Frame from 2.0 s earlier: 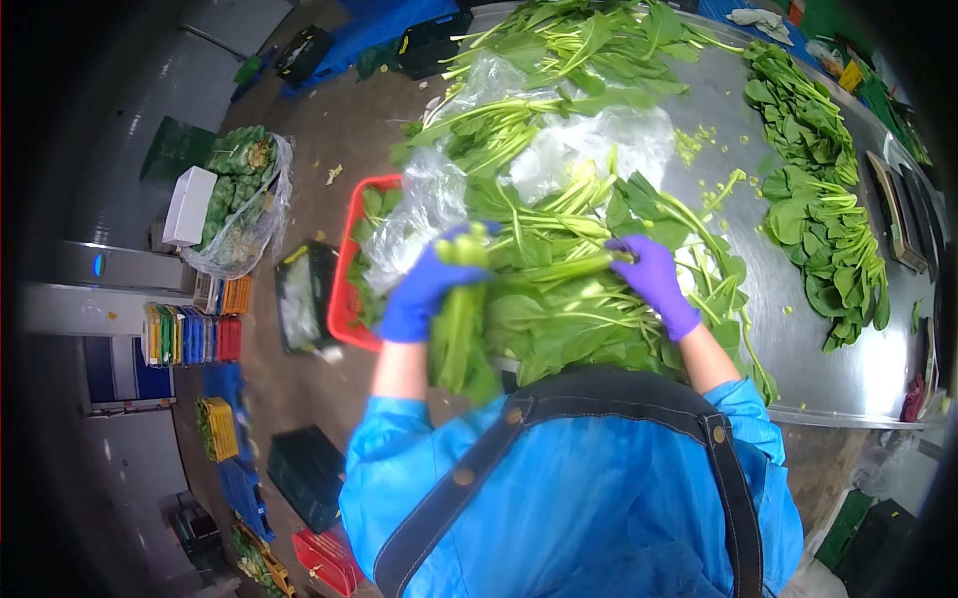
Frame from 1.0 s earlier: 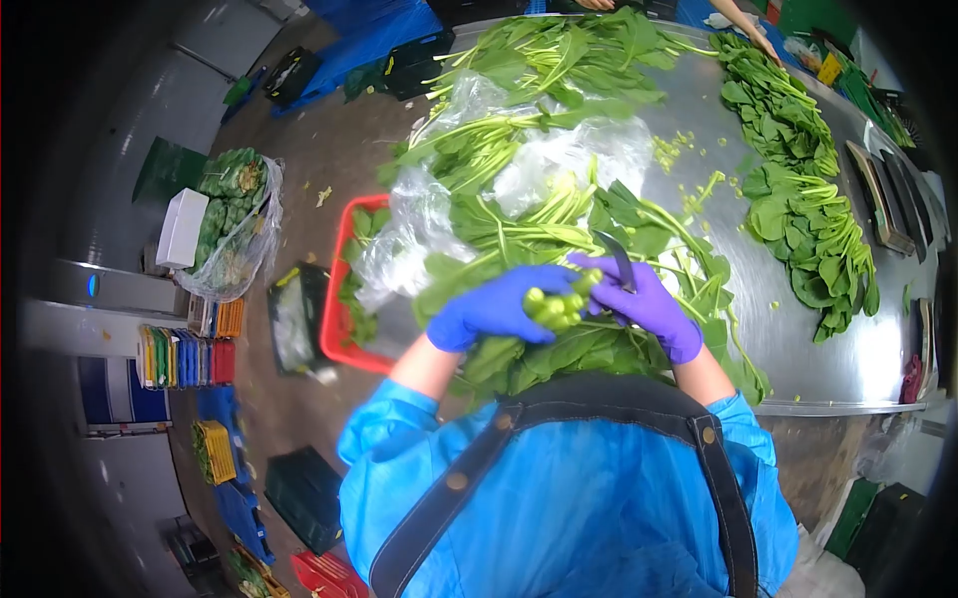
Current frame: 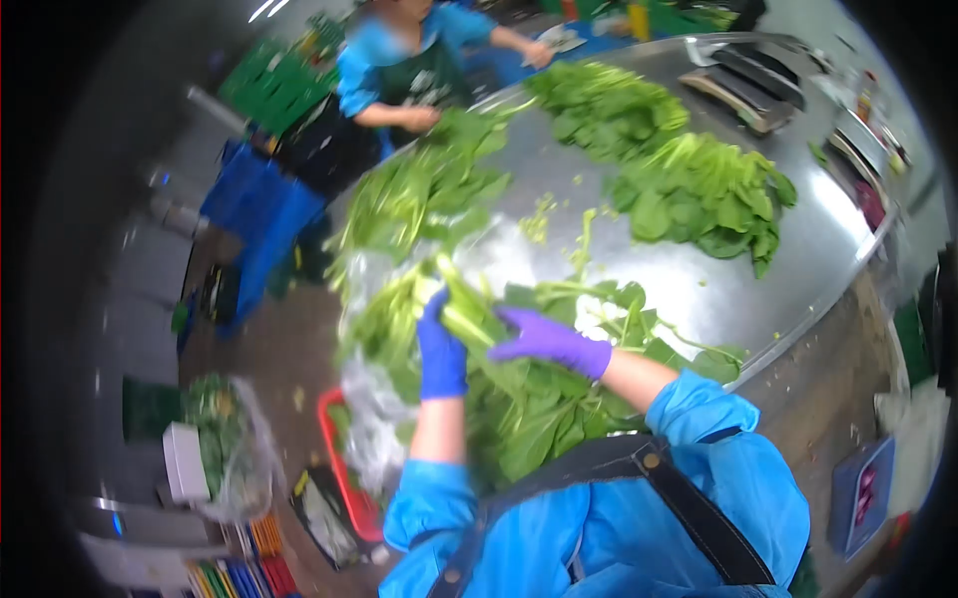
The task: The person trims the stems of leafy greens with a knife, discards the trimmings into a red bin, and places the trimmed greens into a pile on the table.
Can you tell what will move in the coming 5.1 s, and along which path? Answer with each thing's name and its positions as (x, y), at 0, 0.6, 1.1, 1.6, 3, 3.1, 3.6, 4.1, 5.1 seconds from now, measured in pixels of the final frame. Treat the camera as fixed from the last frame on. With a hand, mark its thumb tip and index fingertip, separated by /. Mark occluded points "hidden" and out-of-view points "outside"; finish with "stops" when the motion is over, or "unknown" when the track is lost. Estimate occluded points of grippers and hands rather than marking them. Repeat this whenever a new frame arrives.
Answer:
curved dark knife: hidden hidden hidden hidden hidden hidden hidden (524, 373) (579, 299)
bunch of leafy greens: (497, 347) (655, 204) (719, 189) (723, 191) (723, 191) (723, 191) hidden hidden hidden
left hand: (440, 288)/(450, 277) (507, 274)/(519, 261) (504, 354)/(519, 339) (551, 409)/(533, 378) (470, 405)/(465, 393) (450, 421)/(442, 405) (503, 387)/(493, 371) (508, 400)/(504, 381) (381, 401)/(341, 384)
right hand: (489, 357)/(490, 310) (659, 199)/(647, 199) (718, 166)/(745, 158) (606, 315)/(604, 301) (590, 361)/(584, 354) (591, 364)/(584, 358) (568, 378)/(562, 369) (528, 380)/(511, 362) (552, 316)/(547, 318)

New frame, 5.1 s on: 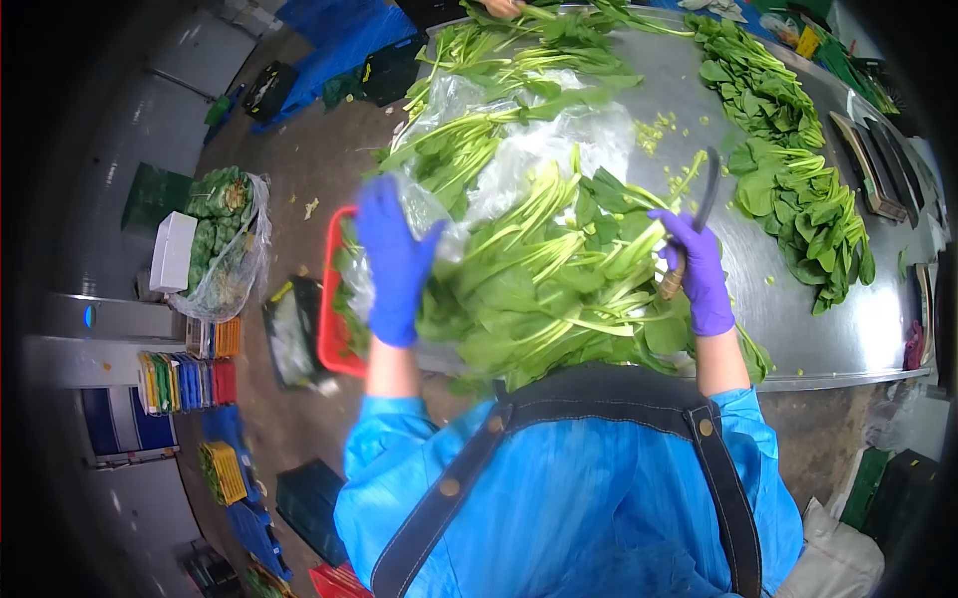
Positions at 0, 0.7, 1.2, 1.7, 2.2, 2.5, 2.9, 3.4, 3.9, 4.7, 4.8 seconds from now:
curved dark knife: (699, 217) (656, 237) (654, 247) (629, 257) (656, 230) (652, 211) (657, 218) (712, 230) (687, 234) (616, 255) (617, 261)
bunch of leafy greens: hidden (508, 274) (503, 267) (532, 271) (529, 268) (544, 256) (550, 269) (481, 221) (522, 236) (535, 285) (546, 290)
left hand: (435, 216)/(400, 178) (566, 256)/(561, 246) (563, 242)/(557, 234) (583, 251)/(584, 230) (577, 244)/(566, 218) (586, 232)/(587, 209) (602, 259)/(603, 225) (442, 151)/(463, 147) (548, 200)/(538, 184) (560, 280)/(561, 249) (574, 295)/(579, 264)
right hand: (667, 216)/(655, 216) (639, 246)/(629, 240) (637, 258)/(629, 256) (619, 260)/(618, 240) (636, 244)/(633, 224) (612, 242)/(604, 214) (629, 240)/(625, 229) (689, 229)/(695, 218) (669, 246)/(666, 233) (611, 268)/(590, 228) (614, 272)/(594, 235)

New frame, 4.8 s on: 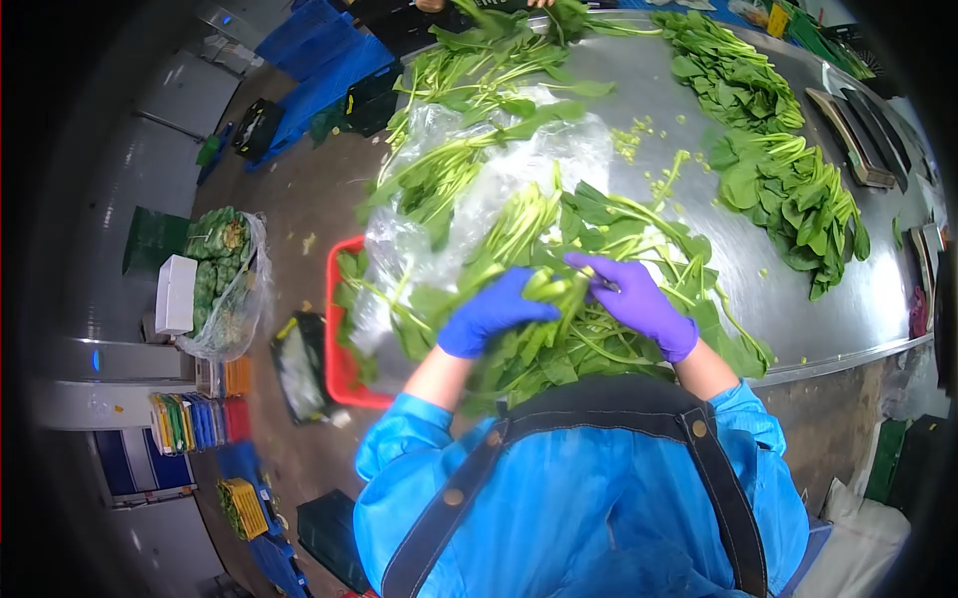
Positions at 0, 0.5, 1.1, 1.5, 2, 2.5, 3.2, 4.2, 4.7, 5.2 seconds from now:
curved dark knife: (599, 278) (622, 253) (627, 201) (666, 217) (612, 242) (607, 264) (687, 258) (653, 248) (585, 242) (644, 225)
bunch of leafy greens: (531, 314) (551, 317) (556, 278) (479, 248) (498, 233) (520, 248) (469, 308) (512, 276) (527, 286) (542, 275)
left hand: (559, 316)/(562, 284) (575, 308)/(575, 289) (586, 254)/(594, 242) (429, 185)/(448, 170) (449, 178)/(459, 172) (475, 220)/(485, 190) (466, 305)/(478, 285) (532, 222)/(521, 207) (563, 277)/(564, 247) (576, 258)/(576, 234)
right hand: (597, 289)/(573, 255) (592, 281)/(580, 264) (591, 223)/(595, 221) (641, 223)/(628, 217) (591, 262)/(585, 249) (603, 261)/(594, 242) (678, 260)/(673, 248) (642, 256)/(644, 234) (594, 243)/(581, 211) (603, 249)/(605, 245)

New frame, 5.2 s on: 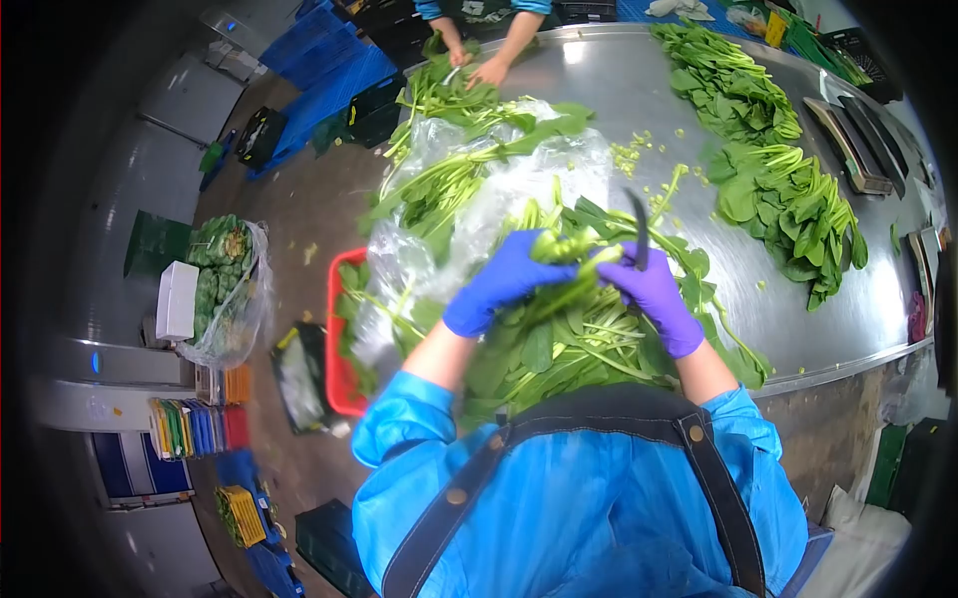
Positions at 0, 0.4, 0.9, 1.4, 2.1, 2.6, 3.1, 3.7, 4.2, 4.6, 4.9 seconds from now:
curved dark knife: (642, 242) (705, 205) (672, 223) (660, 245) (617, 256) (608, 286) (672, 241) (678, 250) (671, 260) (645, 254) (530, 206)
bunch of leafy greens: (542, 292) (555, 279) (500, 257) (497, 284) (445, 300) (516, 337) (482, 332) (462, 276) (516, 271) (471, 279) (478, 281)
left hand: (575, 275)/(575, 251) (607, 244)/(610, 217) (463, 182)/(475, 178) (515, 235)/(514, 228) (464, 290)/(458, 256) (531, 354)/(553, 309) (504, 312)/(509, 283) (470, 213)/(485, 193) (537, 239)/(529, 226) (489, 258)/(494, 231) (491, 265)/(496, 237)
right hand: (601, 266)/(604, 261) (671, 206)/(662, 215) (646, 227)/(628, 222) (640, 250)/(627, 249) (614, 264)/(605, 256) (605, 290)/(589, 264) (640, 243)/(629, 257) (657, 246)/(642, 245) (653, 263)/(640, 264) (626, 263)/(617, 256) (526, 225)/(527, 205)

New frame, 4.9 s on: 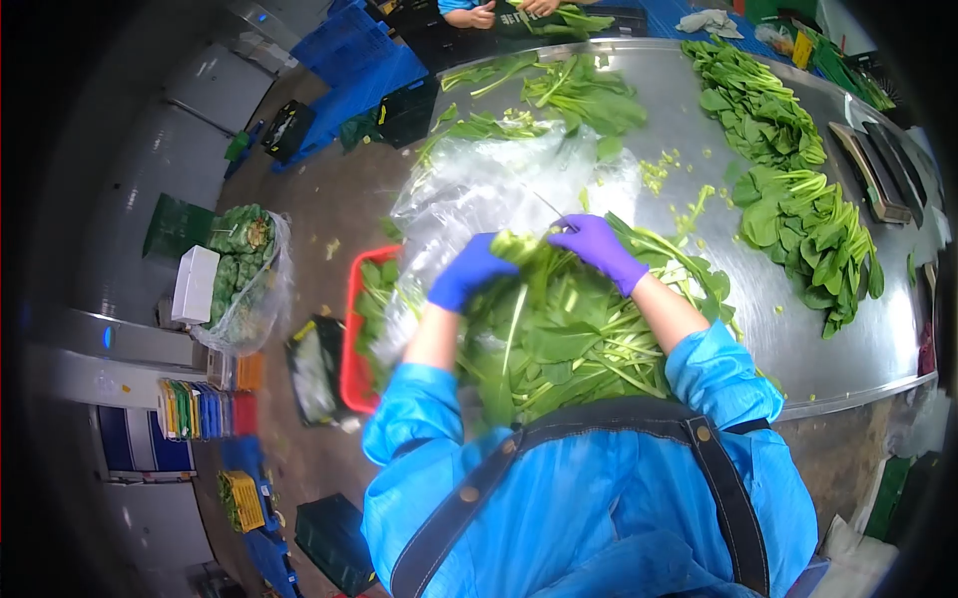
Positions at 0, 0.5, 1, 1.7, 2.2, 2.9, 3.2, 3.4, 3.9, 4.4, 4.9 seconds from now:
curved dark knife: (560, 220) (597, 227) (607, 296) (677, 242) (696, 224) (761, 226) hidden hidden hidden hidden (631, 259)
bunch of leafy greens: (506, 292) (535, 312) (558, 339) (526, 322) (546, 276) (729, 252) (829, 221) (826, 231) (817, 230) stops
bunch of leafy greens: hidden hidden hidden hidden hidden hidden hidden hidden (542, 269) (542, 270) (563, 276)
left hand: (518, 275)/(524, 248) (544, 320)/(564, 265) (569, 344)/(586, 291) (546, 309)/(566, 258) (496, 222)/(527, 176) (660, 206)/(658, 188) (642, 243)/(645, 227) (595, 262)/(594, 246) (477, 229)/(451, 205) (585, 246)/(579, 233) (586, 242)/(594, 244)
right hand: (555, 238)/(556, 219) (575, 254)/(578, 253) (630, 294)/(609, 261) (642, 256)/(647, 273) (667, 226)/(654, 209) (727, 233)/(715, 224) (818, 198)/(833, 207) (822, 211)/(838, 221) (751, 227)/(754, 217) (694, 255)/(692, 246) (627, 264)/(618, 235)

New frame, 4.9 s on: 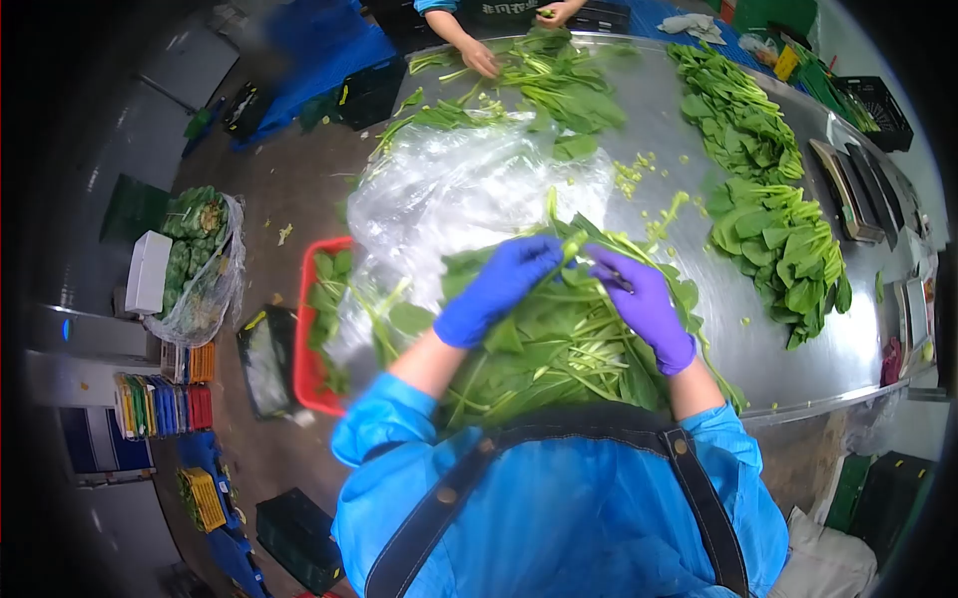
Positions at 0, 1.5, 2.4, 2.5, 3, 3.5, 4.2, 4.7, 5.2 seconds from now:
curved dark knife: (609, 275) (612, 276) (654, 284) (646, 286) (668, 292) (667, 279) (677, 292) (631, 286) (618, 283)
bunch of leafy greens: (531, 284) (531, 329) (461, 244) (468, 259) (515, 244) (550, 214) (487, 253) (522, 327) (534, 337)
left hand: (565, 258)/(572, 258) (581, 329)/(579, 290) (499, 221)/(496, 219) (507, 244)/(503, 239) (563, 214)/(549, 204) (552, 160)/(565, 153) (489, 246)/(490, 233) (532, 309)/(542, 304) (573, 332)/(575, 310)
right hand: (605, 280)/(597, 249) (585, 299)/(580, 290) (633, 291)/(624, 284) (625, 294)/(617, 287) (647, 303)/(637, 296) (643, 288)/(633, 280) (653, 300)/(643, 292) (610, 300)/(604, 284) (592, 302)/(586, 304)

